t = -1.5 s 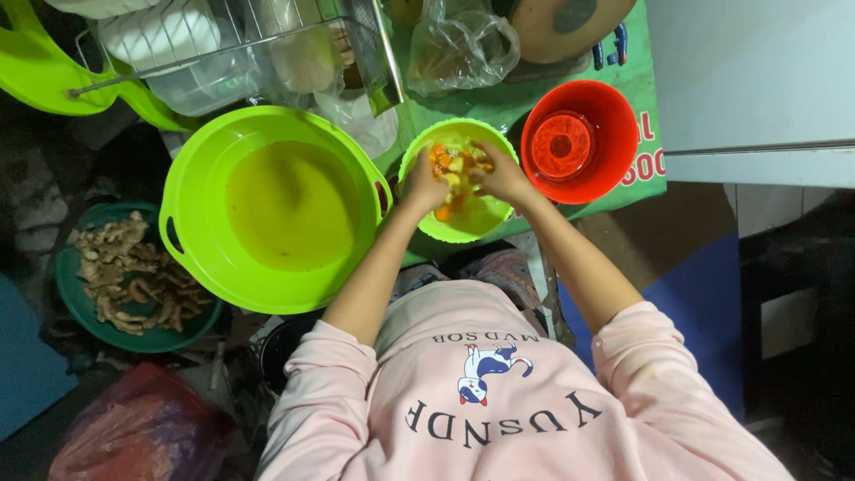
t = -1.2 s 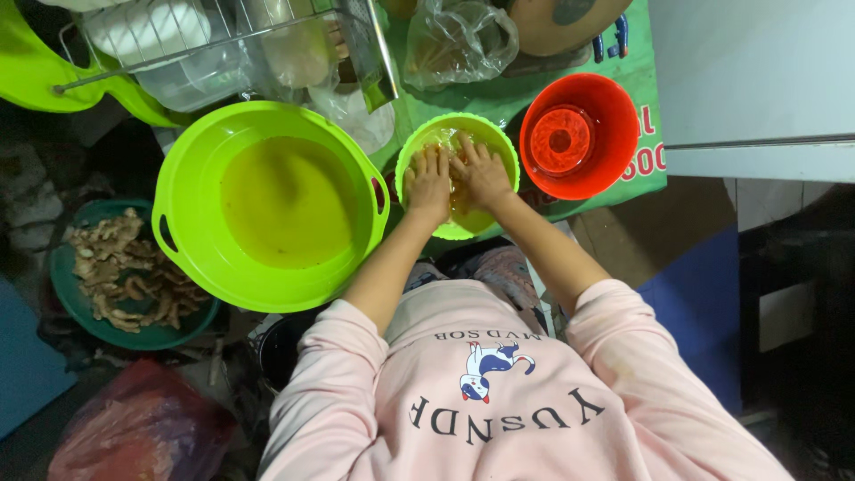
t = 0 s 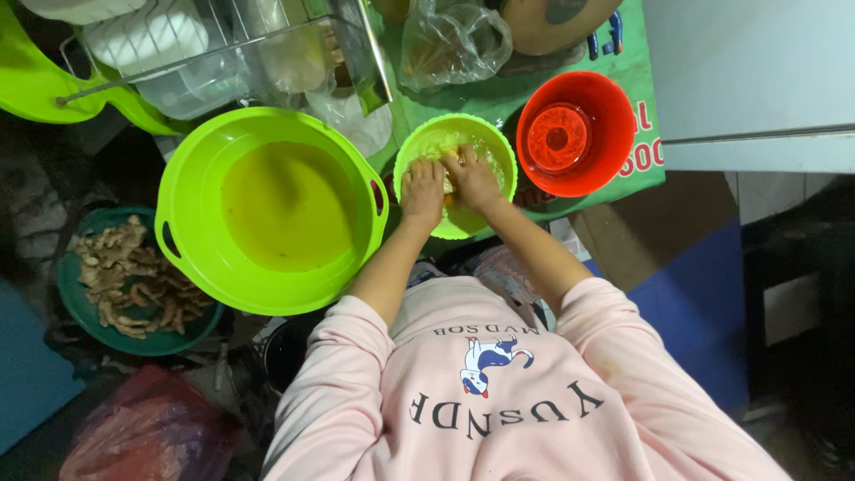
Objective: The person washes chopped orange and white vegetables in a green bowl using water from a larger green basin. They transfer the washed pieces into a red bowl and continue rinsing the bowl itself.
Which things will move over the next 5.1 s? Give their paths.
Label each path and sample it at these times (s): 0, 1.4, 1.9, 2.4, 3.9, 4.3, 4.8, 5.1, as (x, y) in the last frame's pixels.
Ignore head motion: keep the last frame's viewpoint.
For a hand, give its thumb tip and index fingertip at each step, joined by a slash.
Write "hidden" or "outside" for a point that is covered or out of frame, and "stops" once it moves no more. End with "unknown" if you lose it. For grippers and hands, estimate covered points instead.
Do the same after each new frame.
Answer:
orange vegetable piece: hidden hidden (467, 211) (463, 213) (548, 163) stops
left hand: (437, 191)/(434, 160) (424, 233)/(421, 228) (426, 236)/(422, 229) (415, 229)/(413, 233) stops
right hand: (449, 202)/(442, 156) (453, 215)/(462, 203) (471, 216)/(473, 204) (468, 220)/(471, 212) (501, 187)/(497, 184) (473, 200)/(470, 189) (476, 207)/(473, 201) (503, 180)/(508, 171)

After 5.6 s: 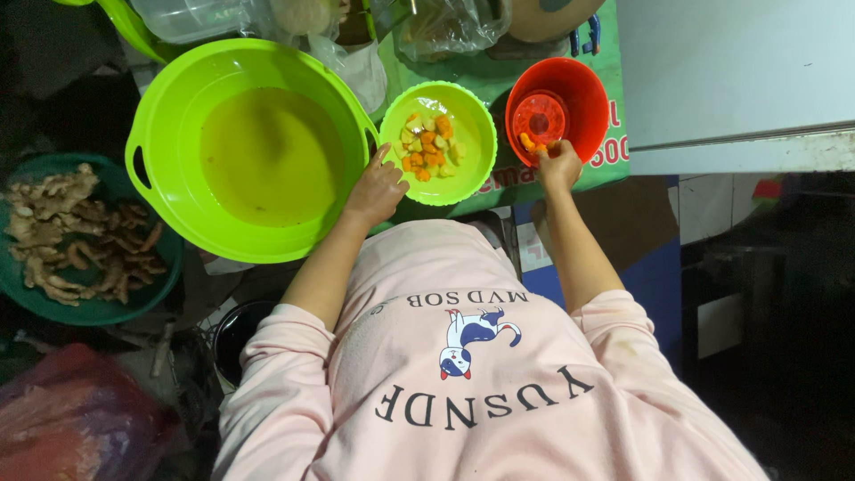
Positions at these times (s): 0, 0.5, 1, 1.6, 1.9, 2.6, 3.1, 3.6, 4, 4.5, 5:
orange vegetable pieces: hidden hidden hidden hidden (446, 159) (539, 136) (551, 146) (542, 151) stops
right hand: (540, 150)/(551, 147) (464, 158)/(456, 153) (439, 175)/(429, 160) (455, 163)/(448, 151) (454, 168)/(452, 158) (533, 141)/(538, 130) (545, 145)/(554, 136) (546, 152)/(551, 145) (516, 136)/(510, 125) (434, 189)/(428, 174) (443, 161)/(436, 158)

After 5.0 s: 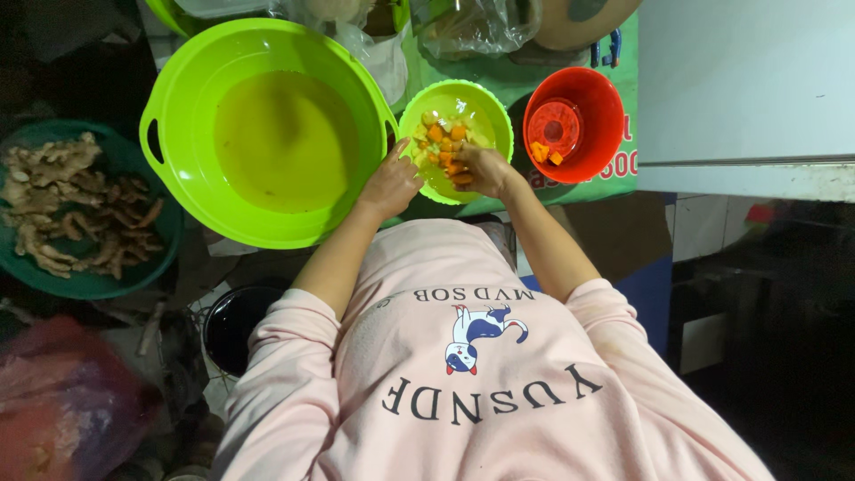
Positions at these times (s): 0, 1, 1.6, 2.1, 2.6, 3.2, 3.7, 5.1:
orange vegetable pieces: (457, 171) (532, 138) (549, 154) (556, 126) (569, 111) stops
right hand: (453, 157)/(446, 153) (530, 136)/(531, 132) (553, 159)/(554, 143) (553, 133)/(552, 128) (448, 171)/(449, 152) (451, 183)/(450, 183) (469, 163)/(460, 155) (560, 138)/(566, 132)

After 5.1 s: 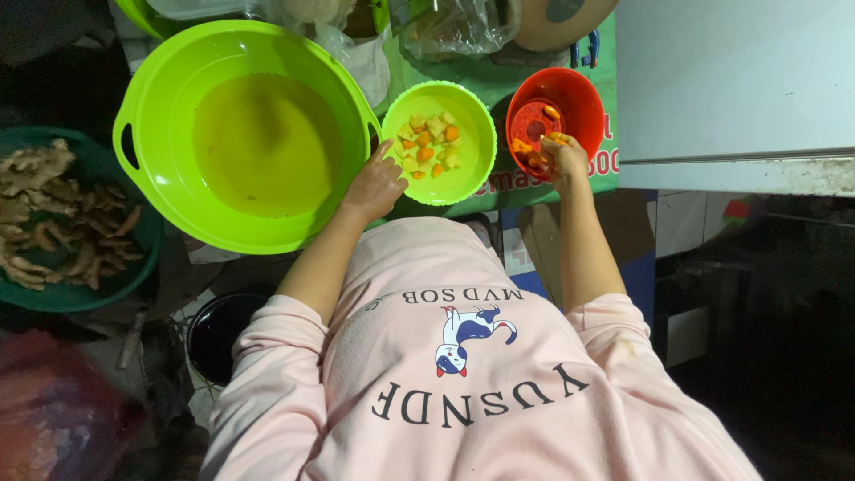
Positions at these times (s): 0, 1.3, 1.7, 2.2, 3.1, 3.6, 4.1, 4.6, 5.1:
orange vegetable pieces: hidden hidden hidden hidden (420, 176) (437, 163) (469, 146) (526, 148) (544, 153)
right hand: (545, 141)/(551, 134) (428, 168)/(425, 160) (432, 186)/(432, 179) (440, 166)/(433, 153) (424, 181)/(417, 174) (434, 174)/(428, 167) (462, 153)/(460, 141) (524, 157)/(532, 155) (553, 149)/(546, 143)

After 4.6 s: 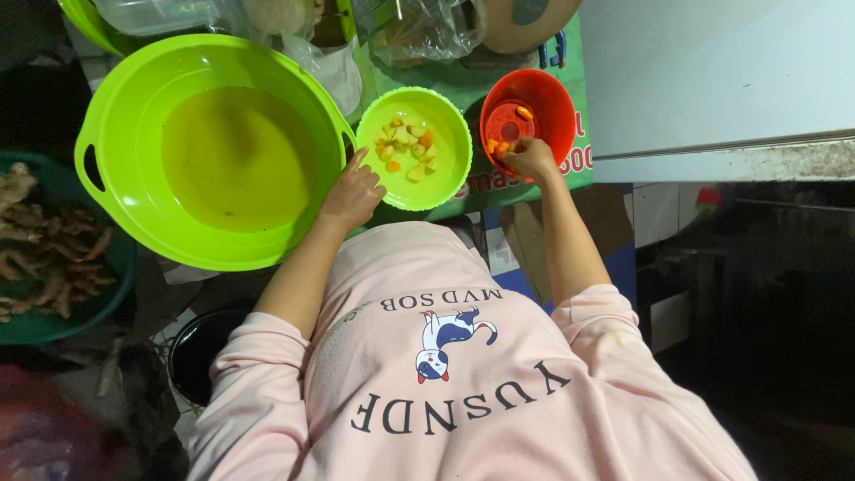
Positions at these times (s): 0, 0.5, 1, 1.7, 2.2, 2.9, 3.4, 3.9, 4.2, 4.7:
orange vegetable pieces: (504, 148) (522, 153) (512, 158) (512, 158) (512, 158) (512, 158) (512, 158) (512, 158) hidden hidden
right hand: (504, 157)/(511, 155) (532, 148)/(524, 143) (522, 141)/(522, 132) (428, 158)/(424, 147) (410, 131)/(407, 121) (405, 144)/(404, 140) (414, 166)/(412, 152) (432, 144)/(432, 132) (503, 132)/(509, 123) (505, 164)/(499, 156)

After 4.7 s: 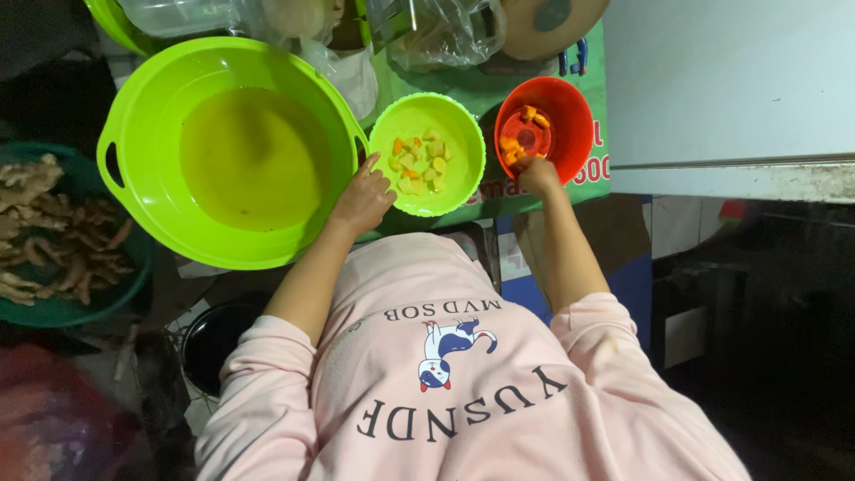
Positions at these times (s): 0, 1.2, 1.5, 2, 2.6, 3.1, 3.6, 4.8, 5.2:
chopped orange and white vegetables: (419, 163) (419, 163) (419, 163) (416, 139) (429, 140) (451, 143) stops
left hand: (379, 198)/(381, 203) (389, 200)/(390, 193) (405, 160)/(408, 146) (402, 154)/(400, 147) (405, 140)/(399, 122) (397, 135)/(398, 125) stops
right hand: (520, 173)/(514, 163) (514, 145)/(517, 137) (460, 146)/(454, 135) (413, 153)/(413, 141) (415, 166)/(420, 150) (442, 147)/(441, 140) (499, 146)/(505, 142) (408, 168)/(401, 156) (444, 154)/(436, 135)

